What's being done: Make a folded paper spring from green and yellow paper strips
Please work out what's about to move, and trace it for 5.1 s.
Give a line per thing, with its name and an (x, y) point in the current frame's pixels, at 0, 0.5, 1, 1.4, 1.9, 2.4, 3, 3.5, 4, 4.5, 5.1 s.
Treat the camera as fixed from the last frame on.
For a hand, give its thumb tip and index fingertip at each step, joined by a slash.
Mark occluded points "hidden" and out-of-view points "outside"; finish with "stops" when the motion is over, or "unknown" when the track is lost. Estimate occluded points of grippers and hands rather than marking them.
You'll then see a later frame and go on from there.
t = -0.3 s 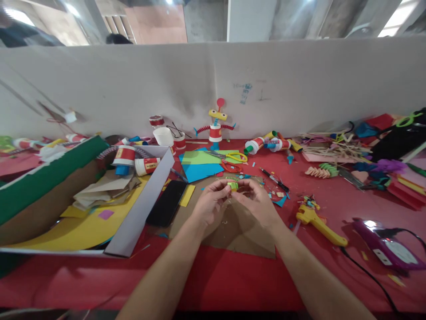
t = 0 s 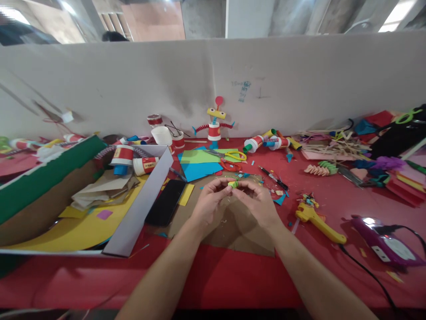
green and yellow folded paper spring: (233, 185) (233, 184) (225, 183) (215, 176) (210, 174) (209, 172) (213, 172) (212, 174) stops
scissors with red and yellow handles: (226, 157) (226, 157) (226, 157) (223, 158) (221, 155) (240, 182) (243, 191) stops
left hand: (233, 187)/(234, 180) (234, 188)/(234, 181) (225, 182)/(226, 181) (214, 175)/(214, 174) (209, 173)/(209, 173) stops
right hand: (234, 191)/(233, 186) (237, 190)/(234, 186) (239, 179)/(236, 177) (231, 166)/(230, 156) (229, 157)/(226, 150) (243, 199)/(245, 177) (245, 204)/(243, 184) stops

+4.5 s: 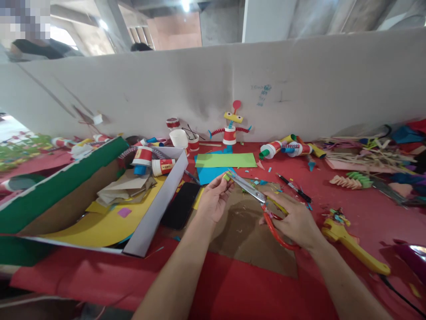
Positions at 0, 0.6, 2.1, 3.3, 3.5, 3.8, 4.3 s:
green and yellow folded paper spring: (227, 177) (228, 177) (247, 189) stops
scissors with red and yellow handles: (264, 201) (264, 201) (250, 167) stops
left hand: (227, 178)/(227, 174) (228, 179)/(228, 175) (250, 193)/(249, 183) (246, 195)/(246, 190) (246, 192)/(246, 189) (246, 195)/(245, 190) (242, 194)/(242, 189)
right hand: (266, 213)/(262, 193) (267, 214)/(262, 194) (252, 194)/(248, 182) (254, 200)/(247, 193) (253, 196)/(248, 192) (252, 197)/(246, 189) (350, 243)/(345, 233)

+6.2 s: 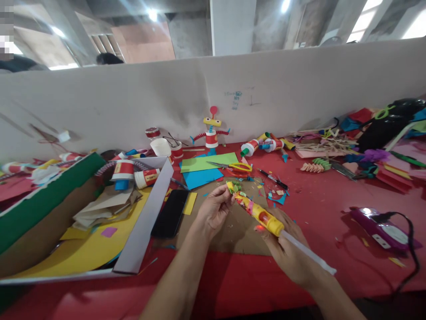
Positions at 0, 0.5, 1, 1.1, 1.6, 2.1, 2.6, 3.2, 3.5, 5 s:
yellow hot glue gun: (263, 216) (263, 219) (282, 210) (286, 206) (311, 204) (316, 213) stops
left hand: (232, 192)/(230, 187) (232, 193)/(230, 187) (231, 191)/(227, 189) (231, 191)/(227, 188) (226, 187)/(215, 188) (228, 189)/(215, 192) (236, 193)/(223, 192) (236, 196)/(227, 192) (236, 198)/(230, 192) (232, 189)/(225, 186)
right hand: (260, 227)/(256, 221) (261, 226)/(258, 221) (273, 220)/(270, 212) (278, 215)/(276, 208) (317, 210)/(316, 211) (233, 192)/(232, 183) (236, 195)/(233, 191) (239, 194)/(235, 191) (238, 194)/(236, 193) (241, 190)/(237, 181)

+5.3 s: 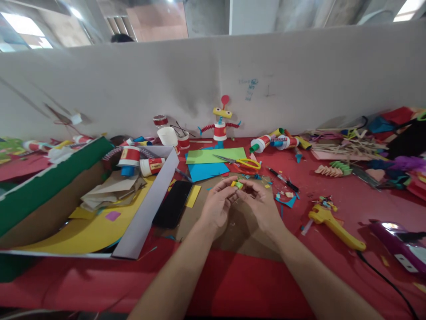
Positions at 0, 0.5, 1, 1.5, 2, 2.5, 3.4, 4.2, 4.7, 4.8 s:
green and yellow folded paper spring: (238, 185) (242, 186) (243, 188) (241, 188) (244, 191) (244, 190) (241, 187) (242, 191) stops
left hand: (239, 187)/(236, 178) (244, 189)/(241, 185) (242, 191)/(239, 191) (242, 188)/(239, 187) (245, 191)/(239, 191) (244, 191)/(238, 190) (243, 192)/(242, 185) (243, 191)/(246, 191) (242, 193)/(242, 187) (242, 193)/(241, 187)

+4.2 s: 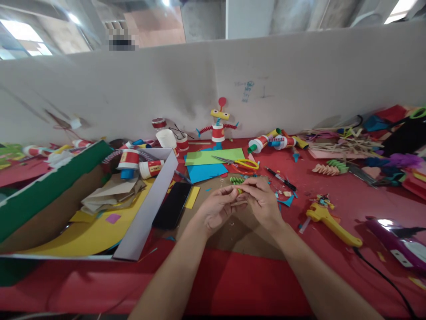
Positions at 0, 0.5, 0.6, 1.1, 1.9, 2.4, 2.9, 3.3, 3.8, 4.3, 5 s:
green and yellow folded paper spring: (240, 191) (239, 193) (239, 194) (235, 189) (228, 181) (227, 180) (233, 184) stops
yellow hot glue gun: (327, 220) (327, 220) (327, 220) (327, 220) (319, 214) (324, 209) (285, 217) (274, 213) (271, 214) (271, 216) (278, 216)
left hand: (240, 191)/(243, 191) (239, 193)/(239, 188) (239, 193)/(239, 188) (240, 194)/(225, 191) (225, 181)/(225, 177) (224, 182)/(226, 171) (228, 185)/(230, 175) (231, 186)/(231, 178) (235, 189)/(234, 181) (234, 189)/(234, 180) (232, 187)/(232, 179)
right hand: (243, 193)/(235, 185) (242, 195)/(234, 187) (242, 196)/(234, 187) (241, 199)/(233, 192) (316, 215)/(314, 204) (333, 222)/(331, 216) (278, 226)/(271, 224) (267, 225)/(262, 224) (263, 225)/(260, 218) (261, 226)/(261, 223) (274, 225)/(271, 217)

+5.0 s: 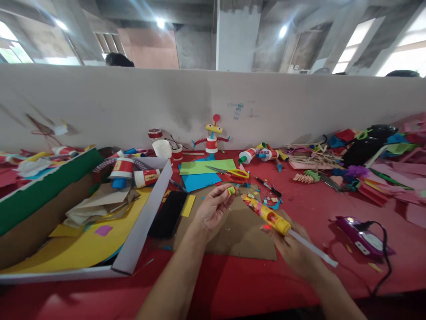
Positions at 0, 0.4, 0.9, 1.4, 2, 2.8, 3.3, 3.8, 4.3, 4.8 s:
green and yellow folded paper spring: (231, 190) (231, 189) (220, 190) hidden hidden hidden hidden hidden (220, 222) (219, 213)
yellow hot glue gun: (270, 216) (292, 210) (303, 222) stops
left hand: (230, 193)/(229, 186) (228, 190)/(227, 186) (221, 187)/(215, 184) (219, 222)/(222, 216) (216, 228)/(224, 225) (213, 235)/(221, 232) (212, 236)/(221, 231) (213, 234)/(221, 231) (211, 230)/(224, 225) (217, 208)/(216, 201)
right hand: (267, 225)/(264, 218) (303, 220)/(299, 217) (247, 207)/(239, 205) (245, 212)/(238, 208) (243, 213)/(237, 210) (222, 236)/(211, 224) (224, 233)/(211, 223) (223, 231)/(210, 224) (233, 202)/(226, 200) (234, 202)/(227, 195)

